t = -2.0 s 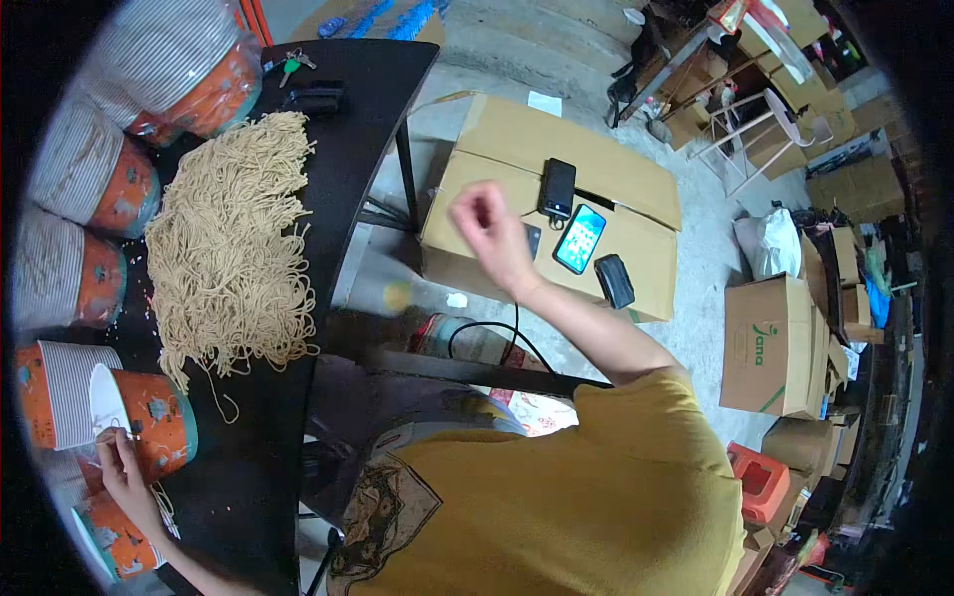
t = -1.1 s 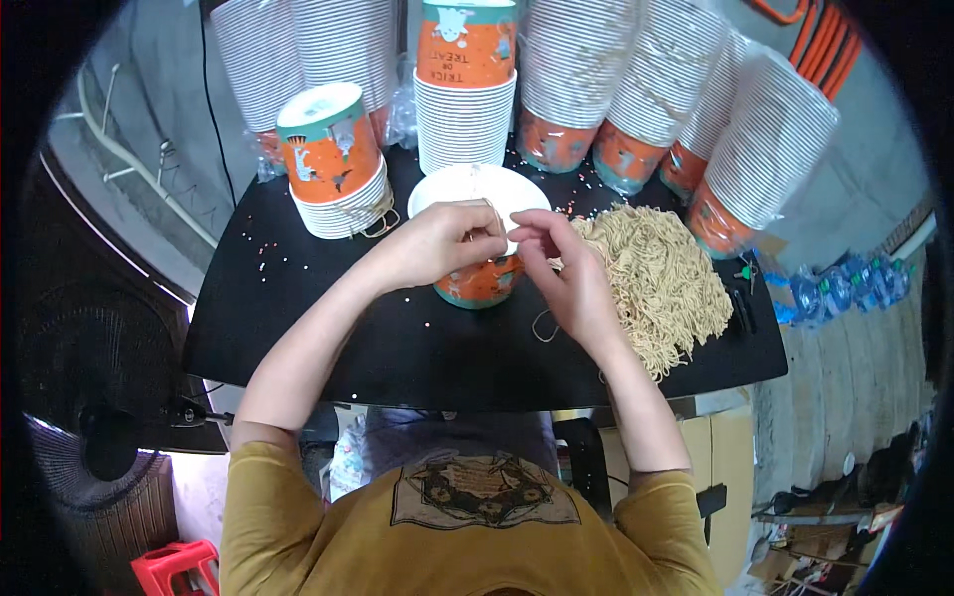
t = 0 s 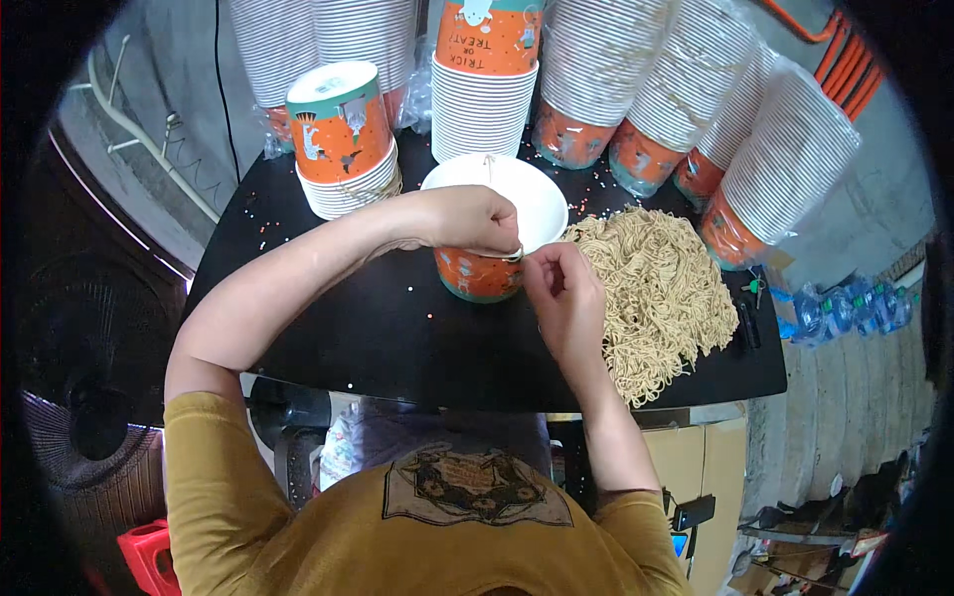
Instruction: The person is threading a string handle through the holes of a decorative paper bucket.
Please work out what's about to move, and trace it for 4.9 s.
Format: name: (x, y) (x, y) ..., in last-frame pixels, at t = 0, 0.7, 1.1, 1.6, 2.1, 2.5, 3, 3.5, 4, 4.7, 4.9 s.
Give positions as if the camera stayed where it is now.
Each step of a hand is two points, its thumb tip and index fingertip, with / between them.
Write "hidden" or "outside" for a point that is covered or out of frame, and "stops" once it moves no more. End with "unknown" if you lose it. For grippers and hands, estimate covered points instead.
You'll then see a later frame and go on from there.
tan string handle: (519, 253) (531, 242) (526, 240) (517, 244) (512, 235) (528, 235) (528, 231) (522, 232) stops
left hand: (510, 247)/(498, 253) (524, 245)/(523, 247) (525, 234)/(525, 233) (535, 236)/(537, 233) (532, 233)/(538, 225) (530, 234)/(537, 222) (523, 232)/(533, 222) (521, 227)/(524, 219) (503, 213)/(507, 207) (508, 224)/(512, 220) (508, 223)/(511, 219)
right hand: (530, 263)/(540, 262) (538, 242)/(540, 242) (536, 244)/(540, 243) (524, 255)/(537, 256) (536, 256)/(536, 241) (541, 260)/(536, 247) (531, 248)/(539, 228) (528, 244)/(538, 239) stops

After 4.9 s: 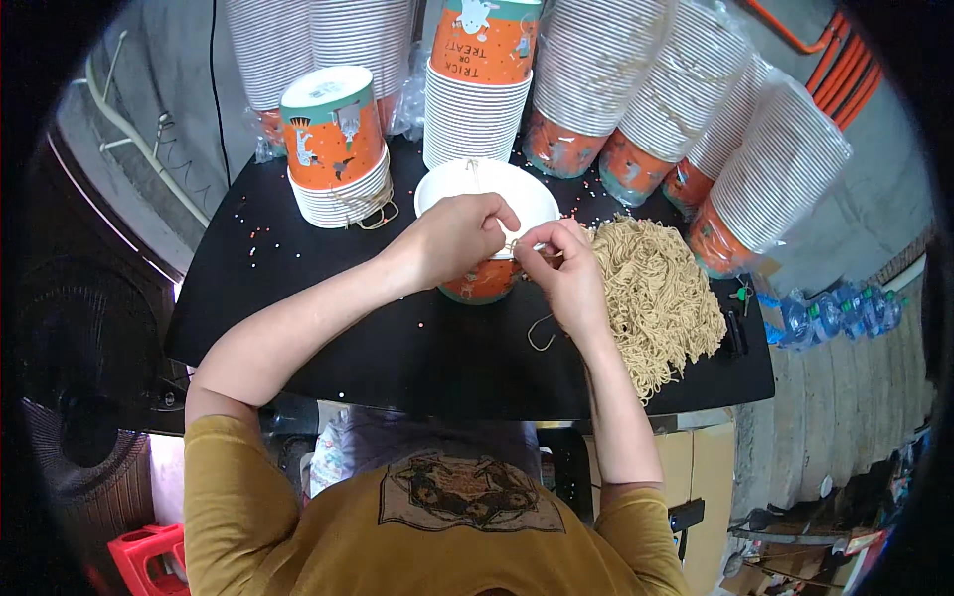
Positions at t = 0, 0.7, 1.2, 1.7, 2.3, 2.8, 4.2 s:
left hand: (501, 234)/(504, 229) (514, 237)/(509, 234) (506, 233)/(510, 210) (505, 230)/(503, 205) (501, 230)/(499, 201) (500, 228)/(498, 199) (491, 223)/(488, 200)
right hand: (521, 255)/(526, 250) (518, 252)/(524, 247) (520, 249)/(525, 247) (514, 246)/(520, 244) (521, 245)/(527, 238) (520, 243)/(528, 242) (511, 244)/(515, 231)

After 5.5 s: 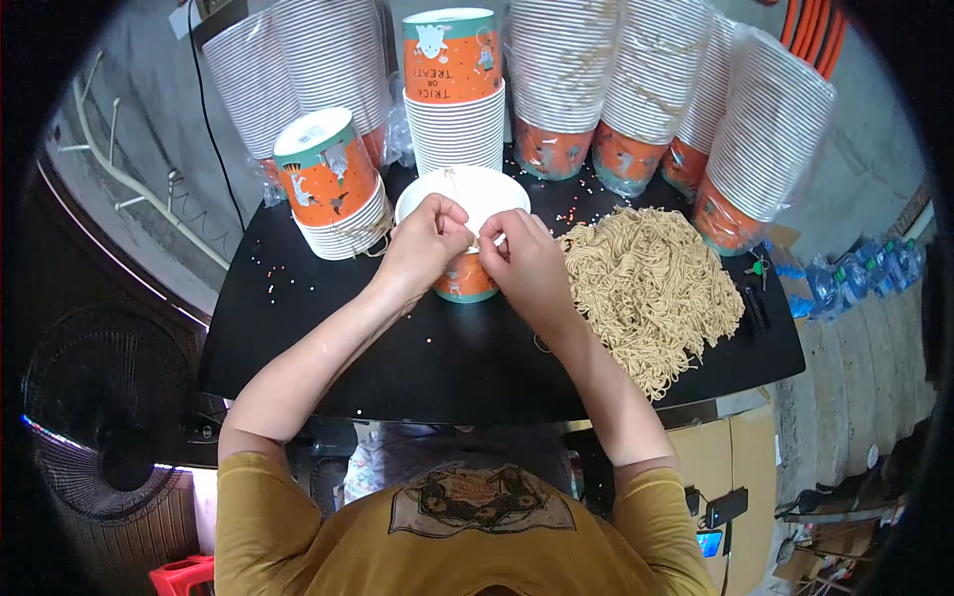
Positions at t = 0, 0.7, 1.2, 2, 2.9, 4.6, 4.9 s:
tan string handle: (475, 238) (472, 241) (466, 227) (473, 232) (469, 232) (462, 209) (460, 210)
right hand: (485, 241)/(494, 236) (484, 243)/(493, 239) (479, 243)/(493, 236) (471, 235)/(498, 239) (484, 225)/(486, 233) (467, 217)/(480, 231) (466, 212)/(478, 227)

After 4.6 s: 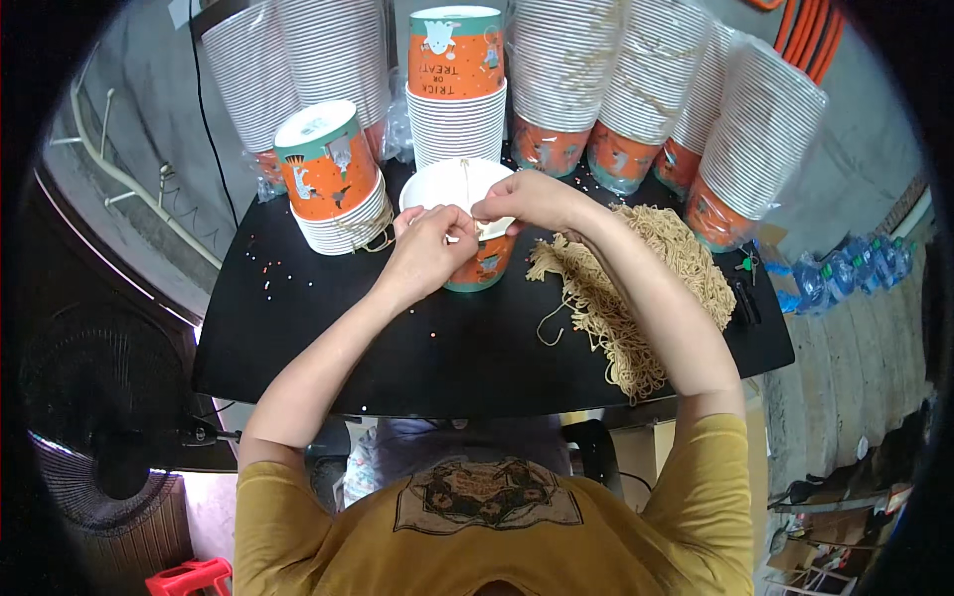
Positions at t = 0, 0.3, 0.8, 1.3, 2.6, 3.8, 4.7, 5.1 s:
left hand: (471, 237)/(467, 235) (477, 230)/(472, 232) (476, 223)/(471, 226) (479, 217)/(475, 219) (472, 215)/(466, 217) (472, 225)/(463, 219) (478, 215)/(477, 198) (478, 219)/(479, 200)
right hand: (475, 211)/(487, 226) (474, 207)/(484, 222) (502, 215)/(496, 210) (494, 228)/(494, 219) (489, 225)/(492, 221) stops

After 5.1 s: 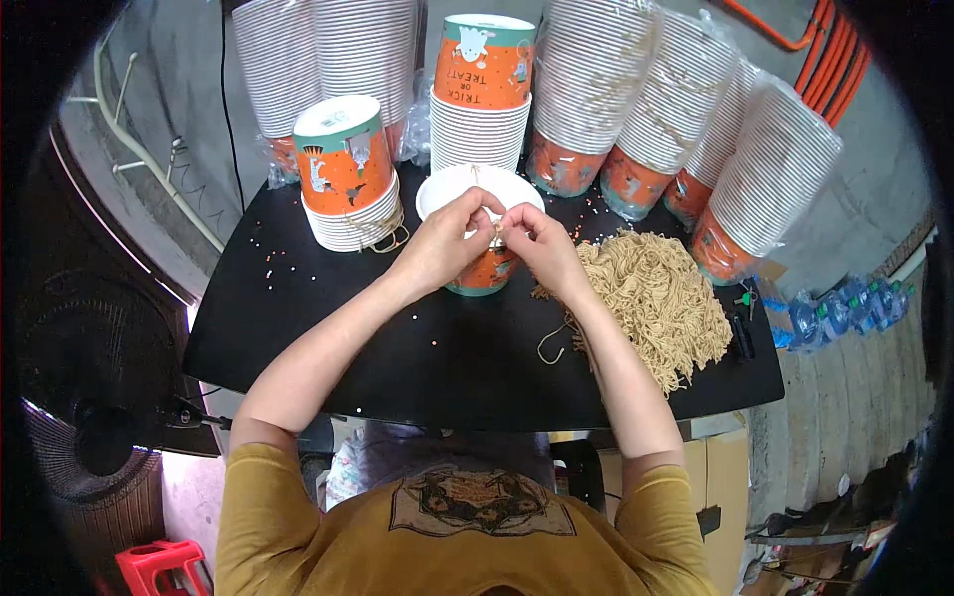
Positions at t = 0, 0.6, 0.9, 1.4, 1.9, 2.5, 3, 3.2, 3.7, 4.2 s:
left hand: (492, 232)/(495, 213) (489, 224)/(486, 221) (489, 225)/(486, 220) (487, 223)/(485, 212) (489, 221)/(484, 215) (488, 215)/(482, 211) (485, 210)/(482, 208) (484, 211)/(481, 209) (484, 208)/(483, 204) (490, 221)/(488, 203)
right hand: (501, 232)/(501, 229) (499, 232)/(504, 227) (495, 232)/(502, 223) (497, 224)/(507, 215) (497, 222)/(507, 214) (498, 216)/(506, 206) stops

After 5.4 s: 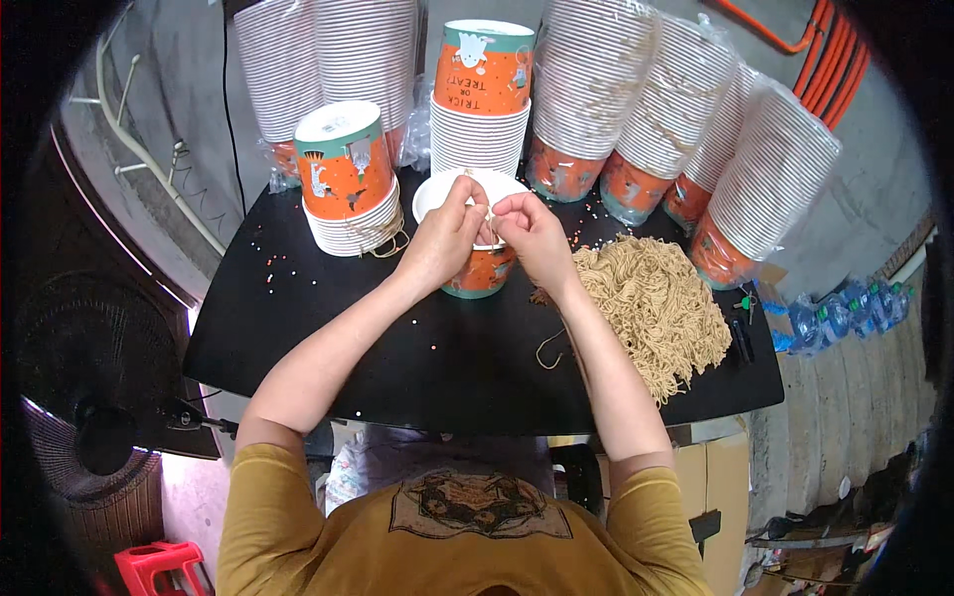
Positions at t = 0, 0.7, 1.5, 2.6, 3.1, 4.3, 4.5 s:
orange Halloween paper bucket: (475, 235) (476, 243) (448, 258) (418, 247) (412, 252) (355, 88) (345, 100)
tan string handle: (490, 218) (482, 208) (447, 227) (448, 245) (432, 238) (410, 150) (402, 161)
left hand: (478, 206)/(477, 203) (447, 254)/(462, 218) (436, 238)/(440, 240) (387, 271)/(394, 256) (357, 254)/(362, 215) (307, 132)/(293, 94) (303, 141)/(289, 106)
right hand: (496, 221)/(495, 211) (494, 242)/(471, 246) (450, 215)/(454, 218) (497, 243)/(496, 224) (482, 234)/(478, 221) (414, 100)/(405, 100) (398, 109)/(392, 114)

